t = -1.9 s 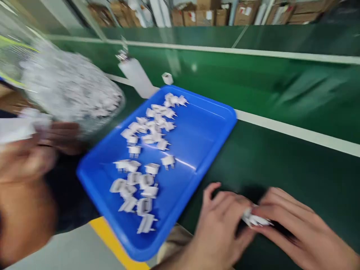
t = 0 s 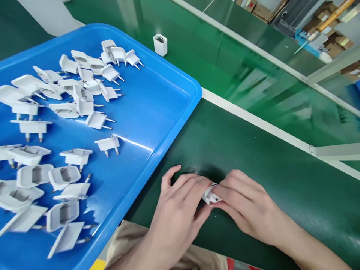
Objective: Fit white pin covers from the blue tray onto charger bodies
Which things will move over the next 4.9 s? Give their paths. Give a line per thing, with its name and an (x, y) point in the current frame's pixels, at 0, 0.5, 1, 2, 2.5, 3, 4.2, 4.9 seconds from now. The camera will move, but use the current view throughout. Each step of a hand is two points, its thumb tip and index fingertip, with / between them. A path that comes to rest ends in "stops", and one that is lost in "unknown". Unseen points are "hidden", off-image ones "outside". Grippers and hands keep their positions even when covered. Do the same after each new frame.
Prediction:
white charger body: (207, 194) (214, 194) (359, 218) stops
white two-pin cover: (213, 196) (221, 190) outside hidden hidden hidden hidden hidden
white charger body: (160, 45) (160, 45) (160, 45) (200, 159) (202, 182) (203, 200) (203, 198) (339, 223)
white two-pin cover: (107, 143) (107, 143) (107, 143) (107, 143) (100, 160) (218, 192) (202, 201) outside
left hand: (210, 195)/(215, 191) (213, 199)/(214, 183) (215, 200)/(211, 175) (210, 198)/(193, 165) unknown
right hand: (219, 197)/(210, 200) (226, 192)/(221, 194) outside (209, 141)/(207, 128) (131, 151)/(94, 165) (217, 186)/(211, 184) (206, 199)/(203, 202) (342, 194)/(341, 186)

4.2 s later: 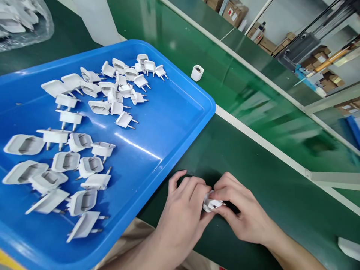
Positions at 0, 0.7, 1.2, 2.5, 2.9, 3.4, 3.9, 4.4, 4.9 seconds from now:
white charger body: (207, 204) (330, 239) stops
white two-pin cover: (214, 203) (349, 250) stops
white charger body: (197, 73) (197, 73) (197, 73) (204, 206) (209, 201) (208, 202) (206, 199) (210, 206) (208, 205)
white two-pin cover: (97, 181) (97, 181) (97, 181) (135, 170) (189, 113) (185, 104) (216, 206) (215, 210) (219, 207)
left hand: (212, 200)/(211, 200) (216, 204)/(213, 182) (208, 199)/(213, 190) (207, 207)/(211, 183) (207, 202)/(212, 190) (205, 205)/(211, 197) (205, 197)/(214, 192) (204, 202)/(208, 201) (215, 206)/(210, 206)
right hand: (215, 203)/(212, 206) (336, 215)/(335, 209) (227, 93)/(230, 87) (149, 175)/(144, 181) (221, 152)/(218, 143) (187, 111)/(178, 103) (223, 207)/(210, 202) (226, 214)/(211, 205) (224, 209)/(214, 207)

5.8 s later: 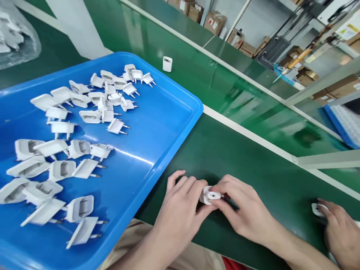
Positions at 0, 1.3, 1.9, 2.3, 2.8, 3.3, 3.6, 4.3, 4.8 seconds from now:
white charger body: (204, 195) (210, 195) (210, 195) (210, 195) (209, 195) (210, 195) stops
white two-pin cover: (213, 196) (225, 192) (228, 190) (228, 191) (225, 188) (225, 190) (225, 189) (226, 189) (228, 192)
left hand: (211, 197)/(207, 195) (210, 196)/(210, 190) (210, 197)/(210, 190) (211, 195)/(211, 190) (211, 197)/(211, 193) (215, 197)/(212, 192) (221, 202)/(212, 195) (220, 200)/(212, 192) (219, 200)/(211, 194)
right hand: (214, 196)/(212, 199) (229, 199)/(224, 193) (233, 193)/(226, 190) (232, 195)/(226, 194) (235, 190)/(223, 194) (230, 190)/(222, 194) (228, 190)/(224, 194) (229, 190)/(226, 194) (228, 194)/(229, 197)

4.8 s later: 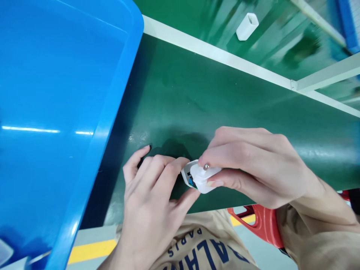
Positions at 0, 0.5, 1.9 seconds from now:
white two-pin cover: (204, 176) (205, 173) (198, 181)
left hand: (200, 175)/(189, 171) (197, 174)/(188, 169) (192, 173)/(190, 167)
right hand: (205, 180)/(208, 180) (207, 177)/(208, 177) (207, 175)/(206, 193)

